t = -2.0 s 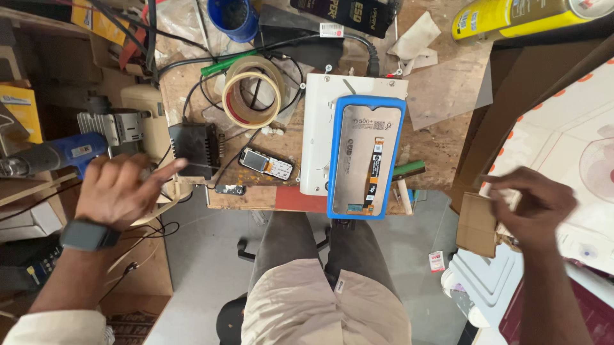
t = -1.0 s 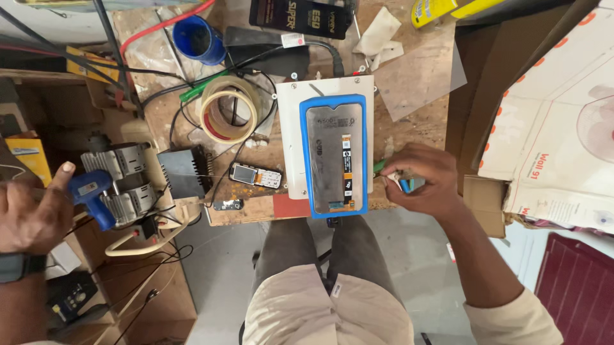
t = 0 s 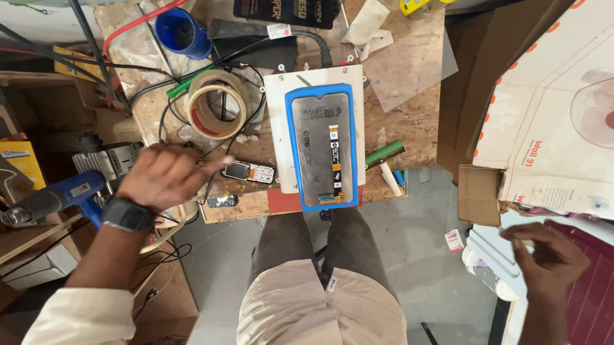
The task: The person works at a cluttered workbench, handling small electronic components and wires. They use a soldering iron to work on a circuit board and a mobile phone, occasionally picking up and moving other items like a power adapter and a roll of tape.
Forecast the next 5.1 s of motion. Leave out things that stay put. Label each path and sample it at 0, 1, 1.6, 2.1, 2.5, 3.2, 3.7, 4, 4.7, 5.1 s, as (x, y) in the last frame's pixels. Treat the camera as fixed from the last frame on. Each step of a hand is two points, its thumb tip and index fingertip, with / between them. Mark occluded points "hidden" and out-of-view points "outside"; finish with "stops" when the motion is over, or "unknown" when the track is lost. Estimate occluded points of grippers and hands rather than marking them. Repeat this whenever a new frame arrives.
small white wire handle: (523, 242) (413, 222) (533, 278) (548, 272) (529, 234) (446, 124) (425, 133) (412, 138) (383, 149) (390, 140)
thin cutting wire: hidden hidden hidden hidden hidden (193, 232) (216, 232) (228, 232) (255, 232) (284, 211)
left hand: (195, 162)/(226, 154) (110, 190)/(123, 162) (256, 186)/(281, 162) (236, 178)/(276, 166) (187, 194)/(213, 175) (166, 271)/(171, 242) (262, 229)/(271, 189) (248, 249)/(253, 210) (189, 312)/(188, 288) (245, 270)/(248, 236)
right hand: (513, 240)/(517, 237) (400, 217)/(410, 219) (523, 276)/(525, 278) (537, 270)/(538, 271) (517, 231)/(521, 234) (442, 119)/(436, 116) (522, 74)/(517, 69) (541, 71)/(534, 69) (377, 153)/(370, 146) (525, 75)/(520, 65)

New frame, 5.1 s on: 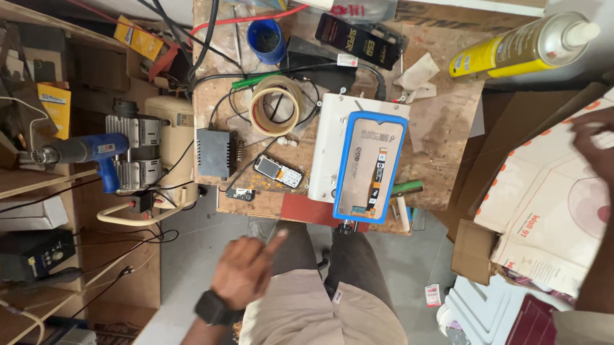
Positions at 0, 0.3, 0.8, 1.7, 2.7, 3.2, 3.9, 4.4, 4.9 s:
small white wire handle: (430, 179) (437, 173) (447, 165) (474, 179) (449, 329) outside (478, 341) (460, 340) (488, 332)
left hand: (262, 268)/(276, 235) (258, 275)/(269, 241) (186, 312)/(192, 288) (425, 197)/(423, 189) (423, 315)/(424, 315) outside outside outside outside
right hand: (550, 152)/(547, 143) (534, 154)/(529, 148) (437, 170)/(435, 163) (466, 179)/(466, 172) (450, 325)/(458, 321) outside outside/(468, 333) (451, 337)/(450, 325) (496, 344)/(479, 323)

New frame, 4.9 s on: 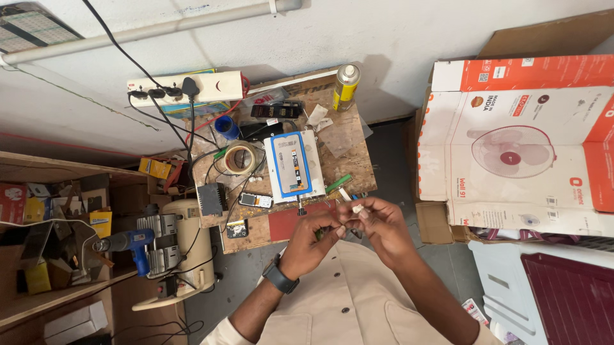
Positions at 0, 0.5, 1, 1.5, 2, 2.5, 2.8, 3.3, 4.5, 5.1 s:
small white wire handle: (358, 209) (346, 228) (355, 210) (347, 221) (356, 240) (372, 206) (345, 230) (342, 267) (356, 244) (351, 227)
green wire spool: (321, 233) (318, 232) (321, 237) (316, 232) (295, 225) (305, 235) (317, 240) (309, 228) (326, 254) (333, 273)
thin cutting wire: hidden hidden hidden hidden (332, 226) (350, 222) (345, 231) (337, 245) hidden hidden
left hand: (343, 230)/(338, 230) (340, 230)/(335, 228) (342, 235)/(339, 235) (337, 226)/(334, 226) (318, 222)/(315, 220) (329, 235)/(327, 233) (339, 237)/(339, 235) (326, 222)/(324, 221) (350, 258)/(350, 253) (342, 287)/(357, 270)
right hand: (363, 213)/(353, 207) (351, 229)/(342, 210) (357, 217)/(351, 207) (346, 242)/(341, 212) (360, 239)/(352, 226) (375, 209)/(371, 204) (355, 223)/(347, 217) (349, 264)/(349, 258) (369, 242)/(381, 222) (358, 234)/(373, 224)

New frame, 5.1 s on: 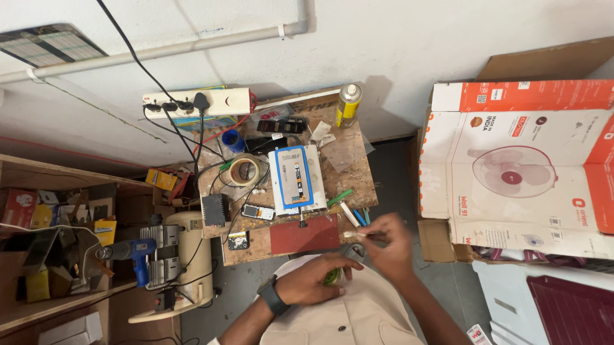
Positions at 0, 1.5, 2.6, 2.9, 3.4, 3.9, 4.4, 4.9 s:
small white wire handle: (350, 234) (337, 246) (343, 292) (344, 240) (375, 195) hidden hidden hidden
green wire spool: (331, 277) hidden (285, 279) (269, 238) (275, 153) (276, 137) (269, 137) (266, 142)
left hand: (340, 290)/(355, 274) (338, 275)/(344, 282) (291, 294)/(298, 283) (281, 244)/(281, 236) (273, 161)/(283, 145) (283, 141)/(280, 137) (275, 139)/(275, 136) (274, 143)/(273, 144)
right hand: (357, 240)/(372, 230) (344, 250)/(354, 242) (345, 294)/(334, 296) (340, 250)/(340, 250) (372, 197)/(363, 183) (367, 198)/(353, 181) (367, 199)/(349, 182) (357, 205)/(339, 190)

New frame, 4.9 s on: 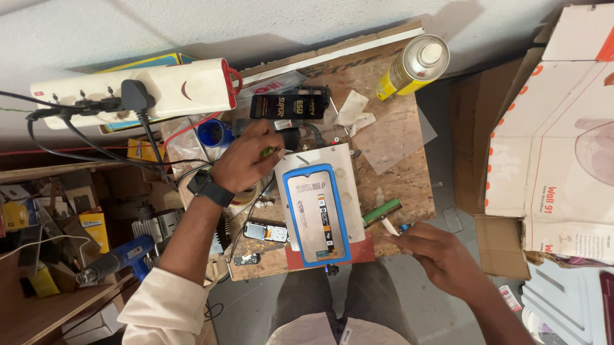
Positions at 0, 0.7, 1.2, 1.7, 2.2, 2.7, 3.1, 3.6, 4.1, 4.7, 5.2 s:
small white wire handle: hidden hidden (378, 214) (398, 197) (463, 186) (433, 227) (462, 252) (403, 259) (476, 285) (422, 214) (399, 205)
green wire spool: (267, 152) (228, 180) (201, 226) (225, 272) hidden hidden hidden hidden hidden hidden hidden
left hand: (280, 155)/(278, 153) (250, 176)/(247, 172) (213, 223)/(231, 203) (239, 261)/(249, 237) (285, 263)/(288, 235) (238, 271)/(245, 239) (247, 240)/(264, 217) (217, 244)/(230, 221) (264, 236)/(285, 218) (224, 269)/(230, 250) (236, 299)/(241, 275)
right hand: (413, 255)/(386, 235) (386, 235)/(372, 226) (373, 221)/(360, 214) (390, 204)/(379, 199) (457, 190)/(447, 186) (415, 227)/(427, 230) (447, 253)/(444, 246) (395, 259)/(397, 255) (462, 285)/(464, 281) (410, 218)/(411, 212) (394, 212)/(387, 204)

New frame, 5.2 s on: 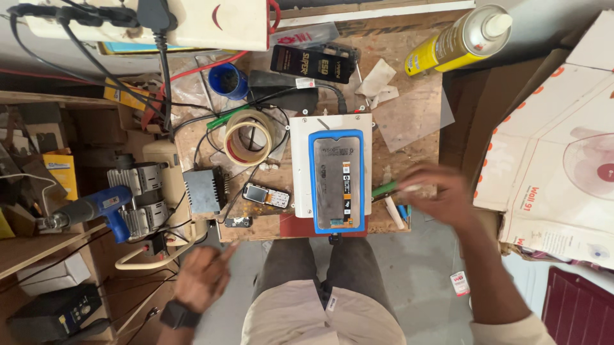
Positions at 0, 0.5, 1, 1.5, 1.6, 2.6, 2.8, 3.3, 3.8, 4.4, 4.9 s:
small white wire handle: (413, 189) (506, 222) (389, 215) (489, 278) (469, 268) (446, 284) (408, 254) (421, 306) (424, 280) (413, 289) (424, 316)
left hand: (227, 265)/(236, 242) (284, 240)/(299, 217) (181, 217)/(193, 201) (283, 212)/(310, 201) (259, 212)/(282, 200) (258, 211)/(280, 200) (203, 209)/(222, 195) (251, 200)/(275, 193) (227, 184)/(249, 176) (228, 190)/(252, 175) (260, 185)/(291, 178)
right hand: (405, 195)/(401, 185) (496, 227)/(495, 224) (379, 218)/(383, 213) (473, 280)/(478, 277) (454, 267)/(459, 264) (432, 286)/(435, 281) (394, 255)/(394, 248) (408, 303)/(417, 304) (413, 282)/(416, 276) (397, 286)/(407, 289) (413, 316)/(418, 311)

